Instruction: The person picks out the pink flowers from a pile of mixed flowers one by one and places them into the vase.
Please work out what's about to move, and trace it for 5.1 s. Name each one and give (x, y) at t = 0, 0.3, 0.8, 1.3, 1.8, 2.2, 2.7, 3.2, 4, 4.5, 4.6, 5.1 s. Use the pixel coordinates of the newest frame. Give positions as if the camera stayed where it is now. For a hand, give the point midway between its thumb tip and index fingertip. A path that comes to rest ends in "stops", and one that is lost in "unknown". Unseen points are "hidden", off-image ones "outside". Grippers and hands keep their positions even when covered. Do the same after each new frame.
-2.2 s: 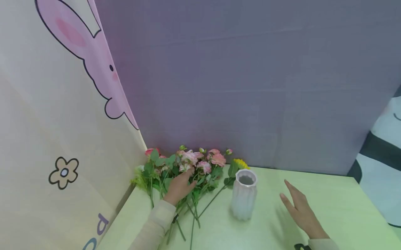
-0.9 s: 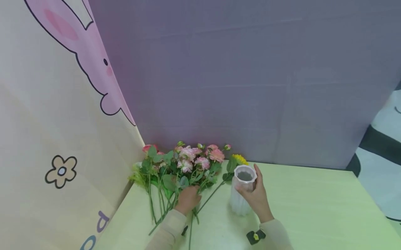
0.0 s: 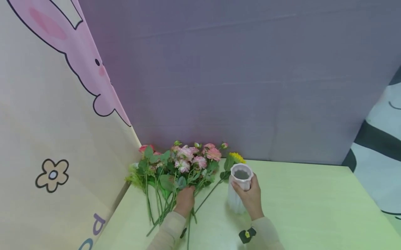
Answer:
coral pink flower stem: (212, 157) (211, 157) (211, 156) (215, 155) (216, 146) (220, 140) (236, 137) (253, 139) (266, 140) (270, 140) (273, 139) (280, 132)
left hand: (193, 194) (192, 195) (192, 197) (198, 194) (201, 187) (205, 183) (219, 186) (231, 191) (239, 190) (237, 189) (232, 188) (204, 191)
right hand: (239, 177) (240, 177) (239, 176) (239, 176) (242, 177) (249, 176) (263, 175) (256, 173) (248, 173) (250, 171) (252, 170) (261, 161)

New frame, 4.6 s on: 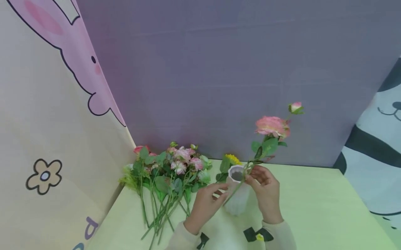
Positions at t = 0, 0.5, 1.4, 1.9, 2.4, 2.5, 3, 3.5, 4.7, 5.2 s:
coral pink flower stem: (270, 140) (278, 134) (291, 123) (277, 130) (270, 137) (270, 138) (275, 141) (269, 143) (252, 155) (253, 155)
left hand: (229, 189) (201, 192) (185, 194) (184, 194) (185, 194) (186, 194) (185, 195) (182, 197) (171, 198) (169, 201)
right hand: (249, 171) (259, 162) (267, 150) (258, 159) (253, 166) (253, 166) (250, 168) (249, 167) (251, 171) (253, 173)

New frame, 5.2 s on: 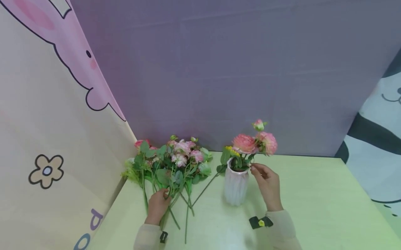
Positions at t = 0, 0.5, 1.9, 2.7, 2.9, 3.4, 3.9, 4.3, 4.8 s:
pale pink flower stem: (180, 157) (179, 157) (182, 149) (188, 145) (197, 143) (205, 145) (222, 149) (224, 148) (231, 151)
left hand: (170, 194) (171, 197) (180, 190) (192, 186) (198, 186) (209, 189) (218, 193) (225, 195) (229, 194)
right hand: (252, 165) (253, 169) (254, 181) (243, 190) (240, 193) (231, 199) (225, 197) stops

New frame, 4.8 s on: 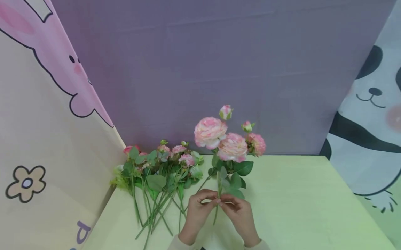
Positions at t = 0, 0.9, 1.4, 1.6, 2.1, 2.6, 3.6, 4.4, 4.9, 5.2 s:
pale pink flower stem: (221, 153) (230, 162) (227, 156) (227, 149) (220, 147) (215, 138) (202, 117) (204, 101) (209, 106) (210, 102)
left hand: (221, 196) (223, 196) (223, 197) (222, 196) (219, 194) (197, 193) (179, 197) stops
right hand: (220, 199) (224, 199) (223, 200) (221, 197) (221, 196) (223, 184) (224, 160) (224, 144) stops

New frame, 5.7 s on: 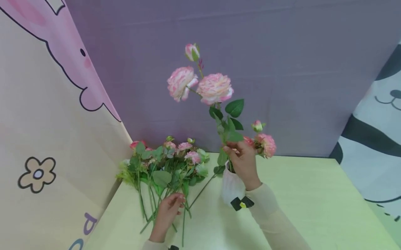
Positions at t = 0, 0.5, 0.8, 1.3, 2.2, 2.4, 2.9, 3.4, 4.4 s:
pale pink flower stem: (212, 103) (211, 113) (207, 121) (208, 126) (216, 130) (215, 131) (209, 135) stops
left hand: (185, 195) (186, 195) (186, 195) (186, 196) (179, 194) (178, 193) (176, 192) (178, 194) (177, 197)
right hand: (225, 146) (228, 151) (228, 154) (230, 159) (234, 161) (233, 160) (230, 165) stops

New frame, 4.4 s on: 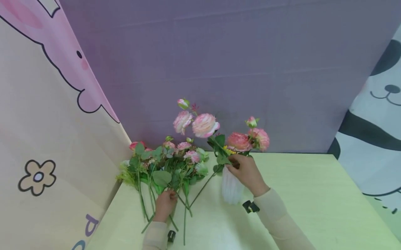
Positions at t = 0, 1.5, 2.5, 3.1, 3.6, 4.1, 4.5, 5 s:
pale pink flower stem: (187, 160) (187, 160) (179, 155) (177, 152) (173, 154) (172, 155) (173, 158) (181, 161)
left hand: (178, 196) (182, 198) (182, 194) (184, 193) (183, 196) (184, 198) (185, 198) (191, 201)
right hand: (227, 163) (243, 166) (245, 187) (242, 196) (239, 199) (237, 200) (236, 201) (233, 202)

